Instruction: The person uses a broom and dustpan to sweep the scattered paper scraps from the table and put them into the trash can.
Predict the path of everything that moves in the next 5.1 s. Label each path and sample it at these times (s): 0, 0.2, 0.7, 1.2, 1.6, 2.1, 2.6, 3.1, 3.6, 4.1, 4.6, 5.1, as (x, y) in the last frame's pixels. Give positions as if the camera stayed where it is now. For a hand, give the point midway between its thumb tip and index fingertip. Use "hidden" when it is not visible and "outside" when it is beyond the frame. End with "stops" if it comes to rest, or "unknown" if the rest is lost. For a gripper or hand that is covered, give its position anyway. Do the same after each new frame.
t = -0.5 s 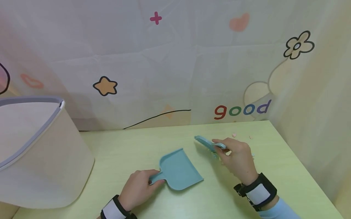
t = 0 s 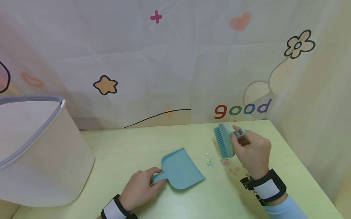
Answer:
small light blue hand brush: (225, 141) (228, 144) (220, 156) (214, 150) (219, 158) (208, 163) (208, 159) (202, 166) (210, 155) (202, 148) (201, 155) (210, 161)
pastel paper scraps: (220, 161) (220, 161) (211, 160) (202, 167) (202, 167) (192, 170) (190, 170) (187, 173) (182, 173) stops
right hand: (231, 130) (233, 130) (223, 139) (219, 139) (217, 145) (213, 150) (207, 147) (206, 152) (210, 143) (208, 147) (211, 143) (210, 144)

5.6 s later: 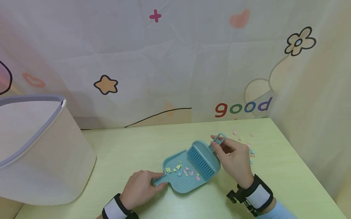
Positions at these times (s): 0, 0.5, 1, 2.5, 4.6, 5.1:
small light blue dustpan: (182, 173) (182, 173) (181, 172) (144, 137) hidden hidden
small light blue hand brush: (205, 159) (212, 167) (207, 169) (223, 169) (237, 175) (237, 175)
pastel paper scraps: (183, 171) (183, 171) (179, 173) (141, 138) (243, 149) (243, 149)
left hand: (169, 175) (170, 175) (169, 175) (132, 149) unknown
right hand: (211, 139) (212, 145) (211, 143) (226, 150) (243, 158) (243, 157)

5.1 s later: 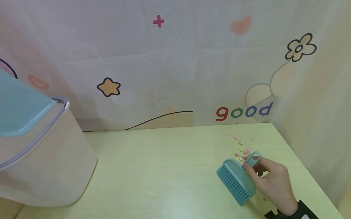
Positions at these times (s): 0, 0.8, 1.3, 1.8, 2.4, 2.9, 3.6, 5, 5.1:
small light blue dustpan: hidden (111, 123) (161, 159) (173, 174) (174, 176) stops
small light blue hand brush: (237, 179) (237, 180) (236, 176) (258, 136) (255, 134) (233, 133) (210, 147) (220, 153) (219, 155)
pastel paper scraps: (242, 151) (242, 151) (242, 151) (242, 151) (242, 151) (243, 156) (209, 158) (204, 166) (204, 166)
right hand: (244, 161) (243, 159) (244, 153) (266, 120) (254, 122) (234, 125) (214, 137) (220, 134) (217, 136)

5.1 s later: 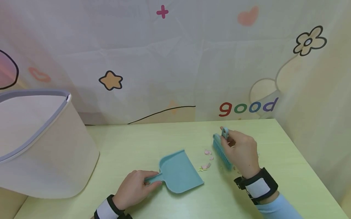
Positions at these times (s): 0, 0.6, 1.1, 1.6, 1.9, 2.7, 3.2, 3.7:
small light blue dustpan: (179, 173) (180, 175) (181, 174) (180, 175) (180, 175) (179, 174) (175, 171) (167, 158)
small light blue hand brush: (222, 151) (201, 162) (206, 155) (205, 158) (211, 159) (207, 164) (209, 164) (216, 162)
pastel paper scraps: (207, 161) (190, 170) (176, 177) (176, 177) (176, 177) (170, 176) (167, 172) (160, 161)
left hand: (166, 175) (168, 176) (168, 176) (168, 176) (167, 176) (166, 176) (163, 172) (154, 163)
right hand: (221, 132) (205, 141) (209, 138) (210, 137) (210, 139) (210, 140) (212, 140) (219, 137)

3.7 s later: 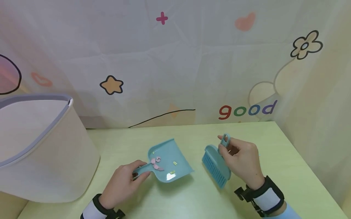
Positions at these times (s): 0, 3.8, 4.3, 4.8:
small light blue dustpan: (168, 162) hidden hidden (102, 120)
small light blue hand brush: (217, 165) (240, 178) stops
pastel paper scraps: (160, 165) (244, 159) stops
right hand: (219, 141) (240, 157) stops

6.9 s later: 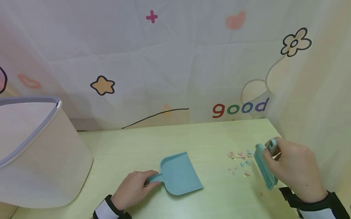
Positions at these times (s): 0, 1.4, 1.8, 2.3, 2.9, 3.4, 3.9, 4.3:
small light blue hand brush: (265, 165) (225, 170) (219, 166) (223, 165) (229, 165) (217, 168) (216, 157) (220, 150)
pastel paper scraps: (240, 161) hidden hidden (215, 161) (214, 161) (209, 164) (197, 172) (198, 172)
right hand: (265, 150) (219, 145) (216, 143) (225, 146) (229, 153) (216, 157) (219, 144) (221, 146)

